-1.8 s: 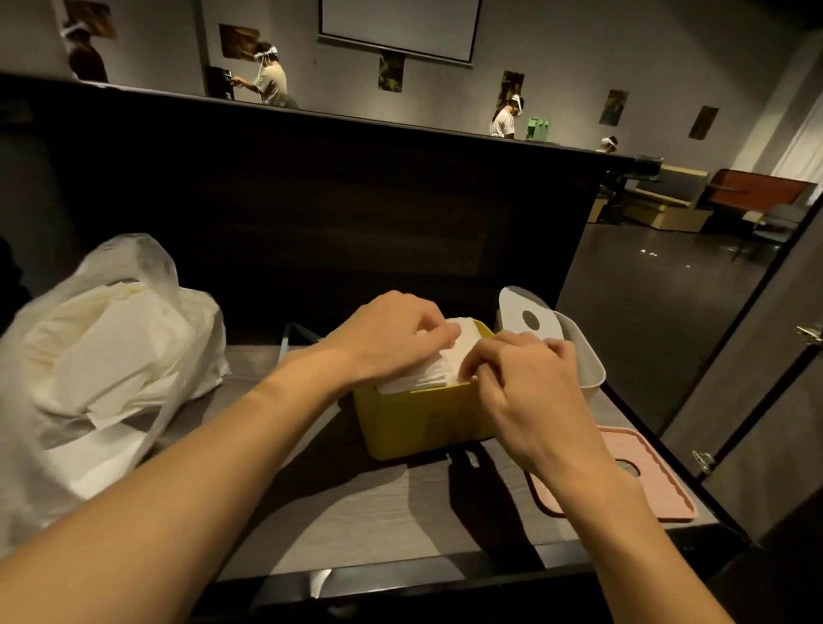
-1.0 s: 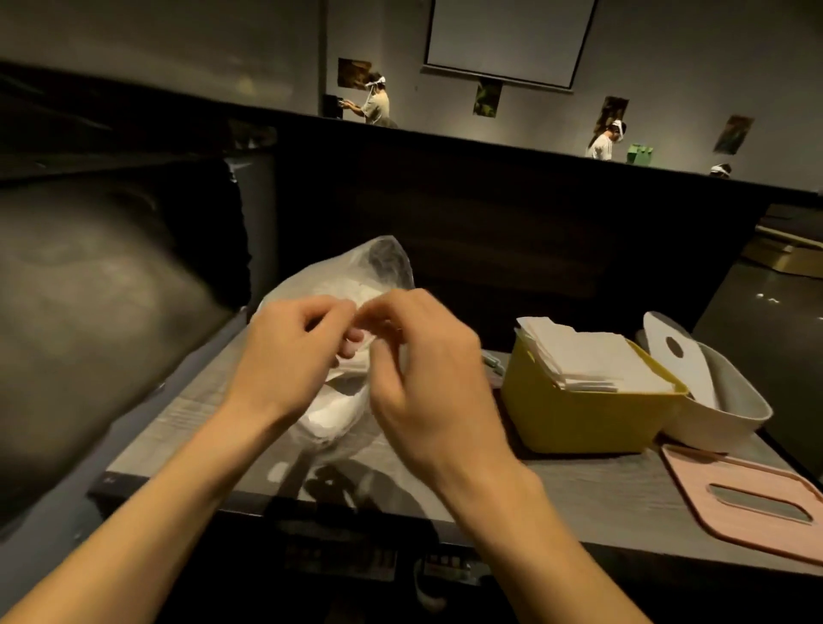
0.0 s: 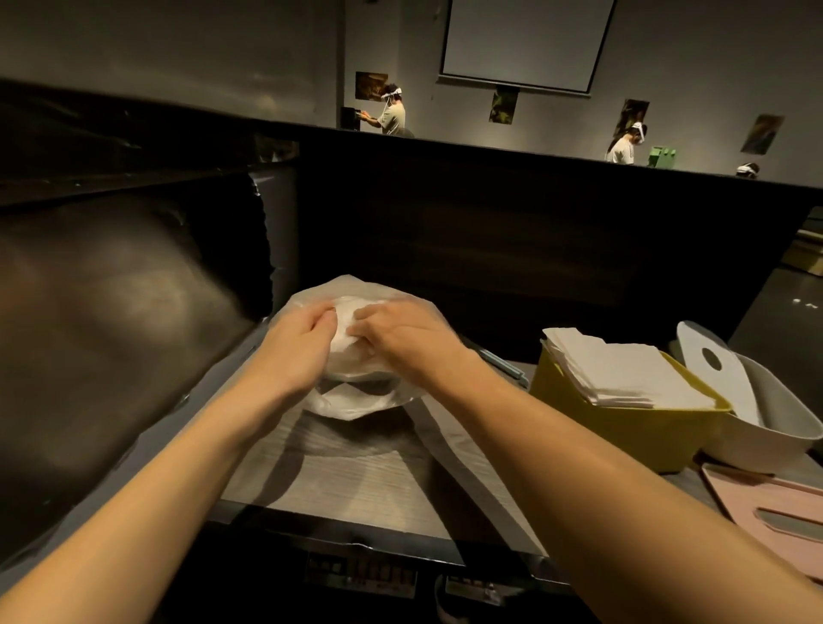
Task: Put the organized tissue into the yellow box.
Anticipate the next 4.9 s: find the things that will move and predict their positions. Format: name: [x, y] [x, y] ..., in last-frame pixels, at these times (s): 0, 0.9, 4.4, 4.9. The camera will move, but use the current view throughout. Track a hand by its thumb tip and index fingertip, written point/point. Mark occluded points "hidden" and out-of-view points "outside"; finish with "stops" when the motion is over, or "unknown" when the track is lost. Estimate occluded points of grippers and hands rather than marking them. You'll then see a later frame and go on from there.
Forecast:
white tissue stack: [350, 335] [460, 419] hidden hidden
left hand: [327, 306]/[342, 291] [464, 404]/[482, 404] unknown
right hand: [357, 340]/[354, 333] [493, 397]/[467, 405] unknown

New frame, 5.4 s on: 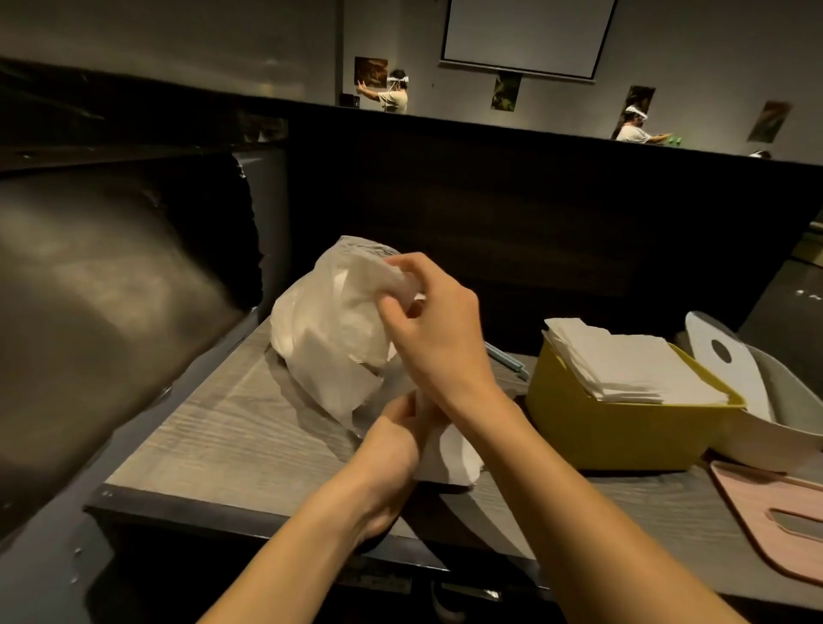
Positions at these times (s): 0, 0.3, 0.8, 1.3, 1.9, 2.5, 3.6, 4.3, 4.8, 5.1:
white tissue stack: [450, 453] [453, 426] [460, 399] [471, 406] [465, 406] [480, 419] [477, 427] [478, 406] stops
left hand: [453, 396]/[469, 392] [450, 399]/[466, 393] [425, 357]/[474, 370] [435, 364]/[476, 376] [453, 391]/[455, 368] [436, 448]/[435, 354] [448, 448]/[439, 348] [446, 439]/[414, 342] [428, 439]/[409, 343] [448, 451]/[422, 340]
right hand: [386, 291]/[380, 265] [488, 315]/[496, 269] [478, 398]/[493, 369] [487, 375]/[493, 365] [467, 418]/[489, 363] [486, 449]/[507, 361] [481, 410]/[509, 360] [482, 425]/[502, 368] [493, 423]/[509, 364] [487, 454]/[502, 360]

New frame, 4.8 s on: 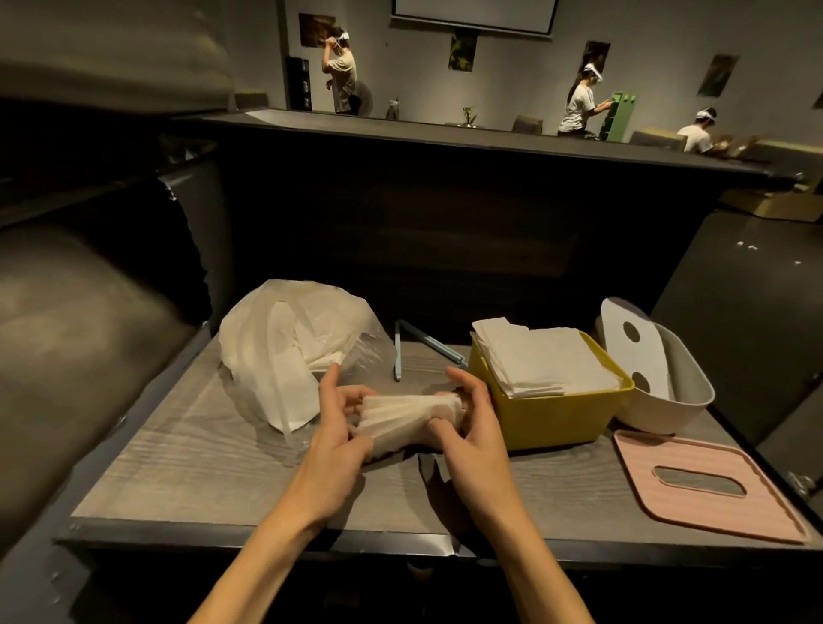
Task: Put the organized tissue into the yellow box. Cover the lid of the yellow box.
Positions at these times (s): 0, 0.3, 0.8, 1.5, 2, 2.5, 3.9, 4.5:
pink slotted lid: [703, 482] [703, 482] [703, 482] [703, 482] [703, 482] [703, 482] [676, 483] [627, 443]
white tissue stack: [406, 421] [408, 418] [415, 429] [616, 337] [591, 353] [576, 361] stops
left hand: [370, 443]/[347, 360] [387, 453]/[360, 355] [381, 415]/[365, 362] [585, 292]/[579, 282] [549, 318]/[552, 327] [506, 301]/[499, 294] [570, 354]/[541, 334] [569, 343]/[546, 335]
right hand: [430, 421]/[441, 368] [424, 450]/[434, 366] [427, 423]/[429, 383] [632, 325]/[625, 310] [602, 348]/[591, 336] [582, 345]/[569, 320] [571, 483]/[605, 451] [622, 460]/[638, 458]

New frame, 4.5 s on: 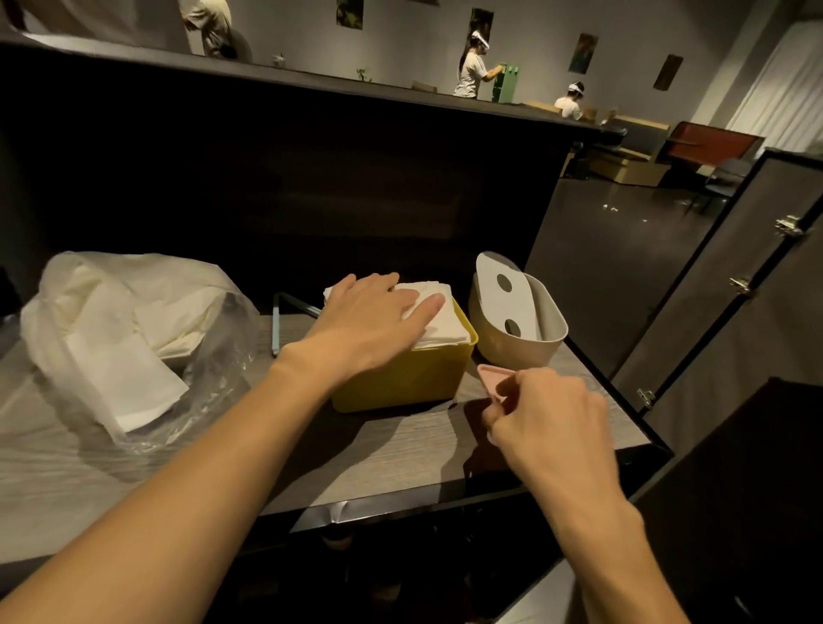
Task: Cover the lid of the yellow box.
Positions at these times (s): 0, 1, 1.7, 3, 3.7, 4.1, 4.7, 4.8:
yellow tissue box: [401, 365] [401, 365] [401, 365] [401, 365] [398, 361] [414, 338] [449, 327] [451, 326]
pink slotted lid: [504, 383] [398, 300] [396, 316] [396, 318] [405, 309] [427, 297] [456, 285] [457, 282]
gray oval box: [519, 325] [519, 325] [519, 325] [519, 325] [519, 325] [519, 325] [566, 320] [572, 328]
white two-hole lid: [507, 297] [507, 297] [507, 297] [507, 297] [507, 297] [507, 297] [507, 297] [543, 288]
left hand: [436, 295]/[421, 291] [340, 254]/[339, 235] [349, 281]/[352, 274] [383, 285]/[370, 299] [422, 308]/[410, 281] [427, 290]/[413, 275] [470, 313]/[467, 285] [475, 310]/[472, 288]
right hand: [487, 398]/[501, 394] [453, 274]/[453, 257] [438, 301]/[438, 271] [412, 300]/[417, 269] [423, 296]/[419, 270] [475, 287]/[476, 275] [507, 337]/[506, 331] [505, 342]/[506, 342]

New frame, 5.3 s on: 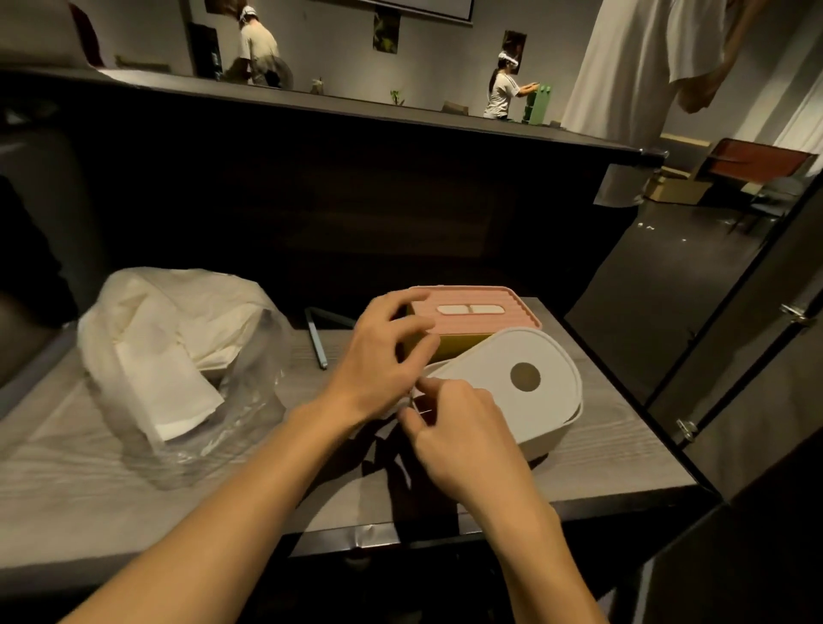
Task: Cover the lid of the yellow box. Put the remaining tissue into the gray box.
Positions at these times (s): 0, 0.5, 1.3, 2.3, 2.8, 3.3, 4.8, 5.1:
gray oval box: [521, 425] [404, 438] [431, 425] [426, 405] [434, 400] stops
white two-hole lid: [504, 383] [403, 403] [522, 364] [575, 421] [566, 425] stops
clear plastic bag of tissues: [180, 364] [180, 364] [180, 364] [180, 364] [180, 364] [180, 364] [197, 338] [188, 337]
left hand: [434, 337]/[437, 325] [364, 324]/[390, 329] [460, 307]/[442, 334] [455, 341]/[445, 342] [448, 327]/[439, 326] [327, 341]/[339, 350] [161, 323]/[177, 307] [168, 339]/[179, 339]
right hand: [402, 400]/[405, 380] [461, 340]/[477, 305] [603, 343]/[576, 352] [609, 431]/[653, 416] [553, 393]/[568, 376] [358, 345]/[363, 312] [218, 335]/[252, 319] [211, 338]/[244, 311]

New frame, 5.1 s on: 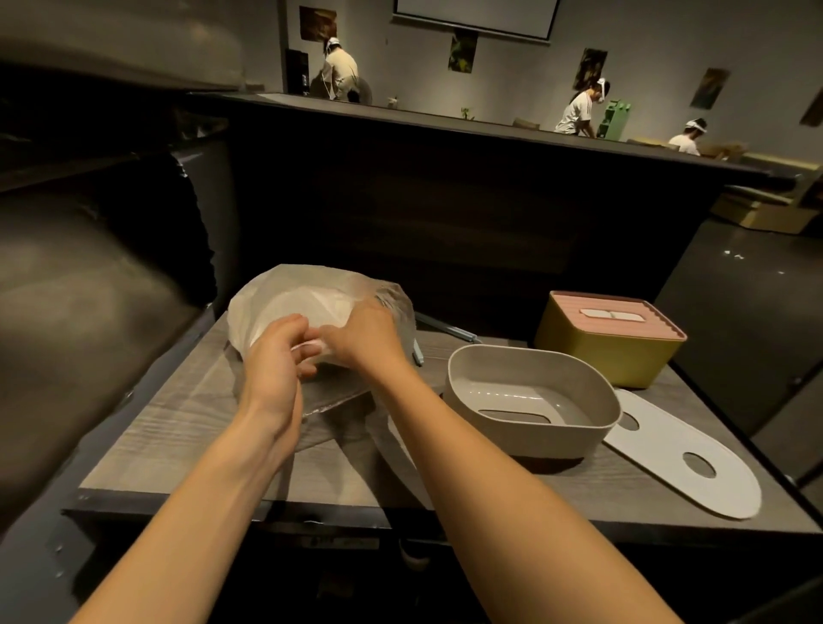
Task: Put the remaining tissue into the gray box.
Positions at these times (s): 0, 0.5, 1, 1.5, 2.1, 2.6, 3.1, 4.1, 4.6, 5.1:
clear plastic bag of tissues: [319, 322] [314, 327] [314, 327] [291, 300] [303, 310] [299, 302] [277, 298] stops
small white tissue stack: [324, 322] [377, 385] [328, 404] [280, 358] [256, 320] [281, 358] [317, 398] [319, 405] [325, 393] [323, 401]
left hand: [306, 322]/[316, 322] [338, 388]/[395, 386] [342, 390]/[362, 389] [285, 338]/[301, 332] [252, 302]/[276, 292] [284, 345]/[307, 334] [320, 380]/[336, 373] [317, 378]/[340, 370] [275, 344]/[342, 354] [312, 359]/[347, 365]
right hand: [326, 326]/[351, 305] [391, 398]/[422, 335] [378, 392]/[378, 367] [316, 293]/[290, 241] [312, 354]/[322, 269] [327, 315]/[354, 288] [353, 299]/[356, 309] [356, 312]/[353, 293] [335, 378]/[343, 352] [359, 410]/[373, 376]

